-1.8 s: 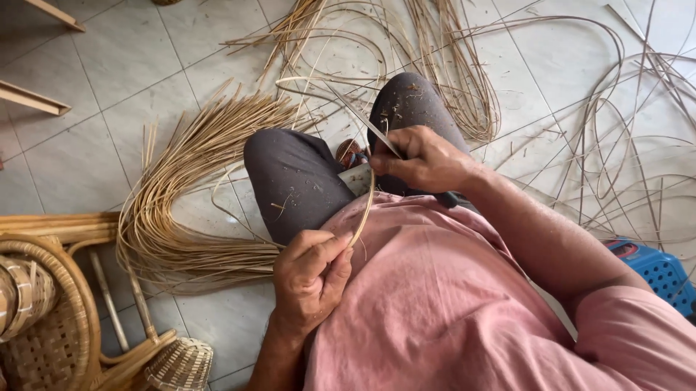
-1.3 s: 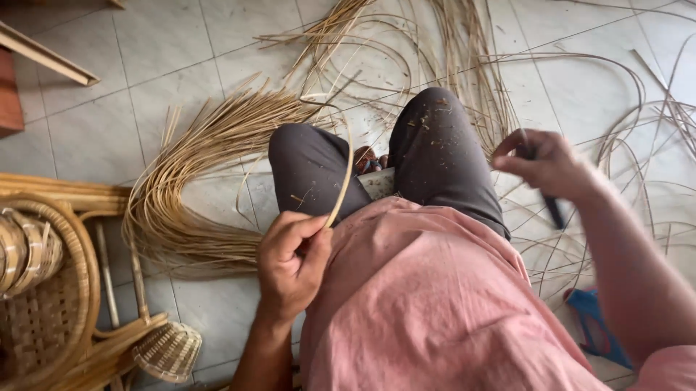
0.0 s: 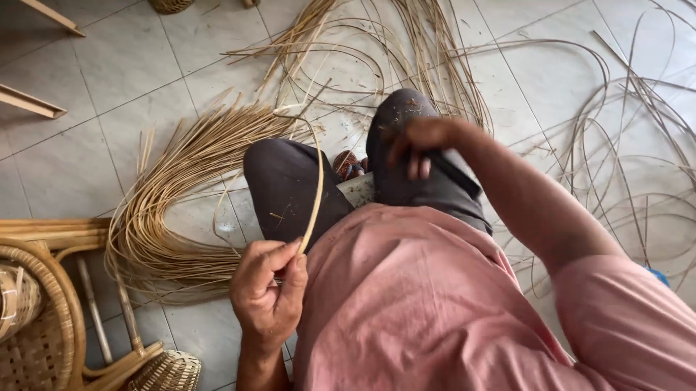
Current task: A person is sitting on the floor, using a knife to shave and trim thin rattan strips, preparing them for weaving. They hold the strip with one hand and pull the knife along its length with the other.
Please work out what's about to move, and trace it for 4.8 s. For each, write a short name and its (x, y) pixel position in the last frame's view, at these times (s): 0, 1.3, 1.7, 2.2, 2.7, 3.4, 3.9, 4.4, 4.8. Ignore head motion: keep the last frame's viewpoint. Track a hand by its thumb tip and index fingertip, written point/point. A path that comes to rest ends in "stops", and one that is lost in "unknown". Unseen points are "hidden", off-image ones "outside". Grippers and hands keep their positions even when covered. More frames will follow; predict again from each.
black-handled knife: (437, 161) (417, 140) (400, 147) (417, 188) (419, 111) (401, 175) (390, 188) (441, 106) (396, 151)
long thin rattan strip: (320, 182) (381, 162) (386, 146) (376, 167) (377, 151) (398, 132) (382, 147) (388, 163) (376, 157)
left hand: (303, 261)/(301, 245) (337, 252)/(347, 234) (381, 187)/(386, 177) (353, 223)/(369, 234) (340, 238)/(348, 230) (379, 182)/(385, 179) (369, 203)/(367, 201) (338, 253)/(346, 251) (378, 182)/(376, 179)
right hand: (402, 149)/(395, 158) (417, 131)/(398, 106) (403, 152)/(393, 128) (408, 150)/(392, 138) (420, 111)/(400, 97) (406, 169)/(375, 137) (399, 182)/(380, 166) (440, 105)/(418, 93) (394, 146)/(385, 137)

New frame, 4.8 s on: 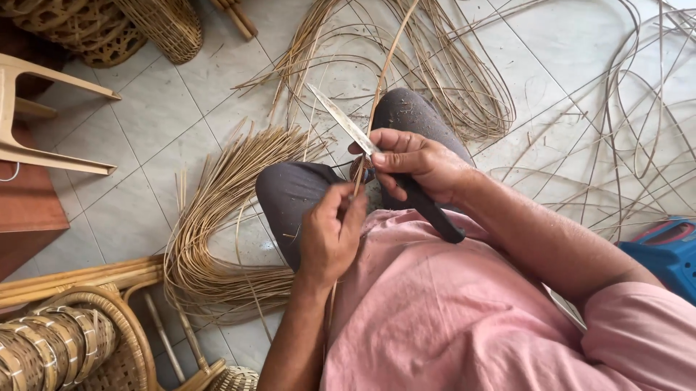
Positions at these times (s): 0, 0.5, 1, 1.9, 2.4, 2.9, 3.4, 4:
black-handled knife: (381, 161) (391, 201) (392, 193) (376, 213) (412, 115) (389, 171) (379, 187) (378, 196)
long thin rattan strip: (361, 171) (367, 170) (359, 183) (367, 180) (386, 191) (376, 147) (370, 159) (372, 168)
left hand: (364, 196)/(365, 192) (351, 214)/(364, 224) (344, 219)/(360, 224) (349, 220)/(365, 223) (367, 247)/(372, 259) (370, 173)/(381, 192) (365, 193)/(377, 195) (367, 192)/(380, 216)
right hand: (378, 156)/(368, 149) (384, 170)/(362, 156) (378, 187)/(355, 172) (386, 209)/(358, 196) (409, 112)/(395, 95) (384, 168)/(363, 146) (382, 187)/(359, 163) (380, 200)/(356, 167)

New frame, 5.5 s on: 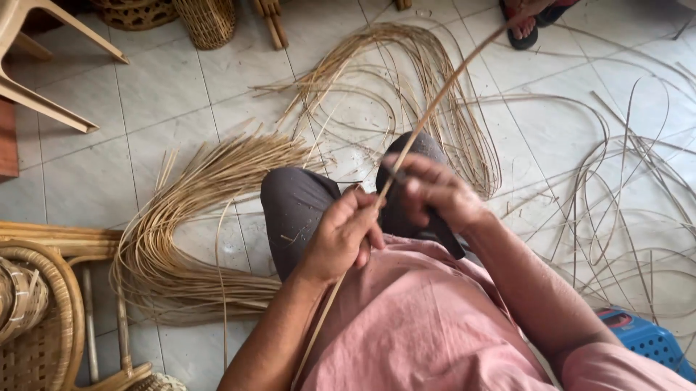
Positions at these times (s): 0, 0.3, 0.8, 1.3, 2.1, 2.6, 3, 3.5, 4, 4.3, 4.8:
black-handled knife: (411, 191) (392, 218) (412, 214) (454, 145) (463, 168) (454, 190) (457, 182) (451, 187) (438, 196) (446, 165) (464, 167)
long thin rattan strip: (386, 187) (387, 187) (385, 189) (405, 182) (393, 199) (401, 175) (407, 175) (407, 178) (405, 185) (410, 187) (413, 180)
left hand: (372, 212)/(380, 205) (377, 209)/(382, 206) (374, 216)/(384, 216) (363, 252)/(370, 249) (324, 229)/(327, 229) (369, 209)/(364, 218) (376, 209)/(373, 223) (379, 219)/(376, 230) (387, 222)/(381, 231) (382, 236)/(376, 244) (375, 238)/(372, 248)
right hand: (417, 179)/(396, 154) (398, 210)/(378, 181) (398, 202)/(384, 180) (450, 127)/(438, 125) (460, 155)/(448, 160) (449, 164)/(429, 155) (443, 168)/(425, 152) (442, 166)/(427, 149) (429, 179)/(416, 171) (448, 163)/(432, 148) (455, 157)/(435, 140)

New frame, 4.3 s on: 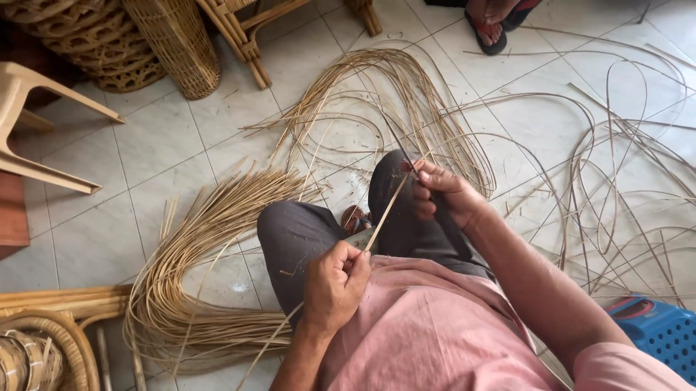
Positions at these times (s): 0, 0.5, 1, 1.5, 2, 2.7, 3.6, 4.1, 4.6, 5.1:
black-handled knife: (421, 180) (439, 180) (441, 158) (447, 167) (435, 191) (382, 231) (435, 171) (428, 190) (439, 179) (457, 175)
long thin rattan strip: (388, 206) (390, 199) (391, 185) (391, 203) (372, 192) (374, 200) (385, 198) (395, 200) (398, 193) (409, 204)
left hand: (366, 259)/(361, 267) (361, 261)/(359, 271) (358, 243)/(356, 253) (344, 245)/(342, 256) (336, 240)/(341, 244) (359, 222)/(366, 229) (343, 264)/(349, 270) (376, 234)/(373, 246) (374, 230)/(375, 243) (370, 263)/(367, 274)
right hand: (422, 178)/(405, 166) (428, 171)/(408, 158) (436, 149)/(422, 146) (439, 149)/(428, 156) (438, 154)/(405, 169) (387, 223)/(358, 199) (435, 162)/(410, 152) (425, 175)/(408, 172) (430, 172)/(421, 161) (455, 155)/(437, 147)

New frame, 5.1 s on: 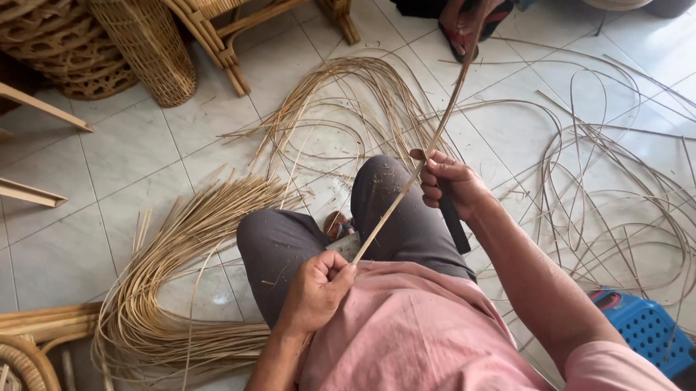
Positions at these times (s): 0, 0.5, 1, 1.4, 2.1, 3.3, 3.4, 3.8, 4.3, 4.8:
black-handled knife: (435, 179) (446, 171) (462, 184) (398, 244) (417, 205) (385, 220) (385, 219) (421, 193) (403, 220) (440, 177)
long thin rattan strip: (389, 210) (395, 222) (431, 223) (388, 209) (387, 215) (388, 195) (388, 194) (390, 205) (383, 204) (397, 198)
left hand: (352, 271)/(350, 282) (335, 286)/(338, 284) (396, 268)/(391, 279) (375, 238)/(374, 251) (370, 255)/(370, 265) (382, 216)/(383, 236) (379, 216)/(379, 238) (374, 234)/(381, 239) (371, 231)/(377, 237) (367, 247)/(375, 248)
right hand: (432, 160)/(415, 152) (445, 153)/(436, 167) (460, 166)/(450, 169) (402, 238)/(387, 220) (410, 193)/(403, 182) (388, 227)/(373, 199) (388, 228)/(374, 198) (415, 189)/(410, 177) (397, 213)/(390, 203) (430, 174)/(422, 164)

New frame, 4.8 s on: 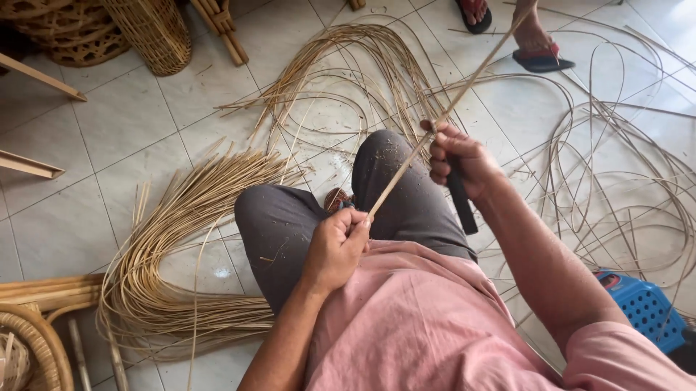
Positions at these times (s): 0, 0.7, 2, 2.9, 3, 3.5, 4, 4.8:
black-handled knife: (444, 154) (384, 210) (430, 131) (401, 135) (408, 134) (400, 178) (415, 163) (387, 179)
long thin rattan strip: (398, 175) (359, 194) (361, 198) (370, 181) (374, 179) (362, 191) (369, 186) (367, 176)
left hand: (366, 225)/(374, 226) (347, 230)/(353, 228) (332, 277)/(345, 268) (347, 284)/(355, 272) (351, 244)/(360, 239) (355, 222)/(363, 221) (350, 228)/(359, 227) (363, 191)/(366, 200)
right hand: (433, 151)/(426, 140) (377, 198)/(370, 192) (429, 117)/(412, 114) (399, 97)/(388, 126) (403, 93)/(389, 121) (385, 157)/(377, 159) (403, 143)/(386, 134) (364, 185)/(374, 193)

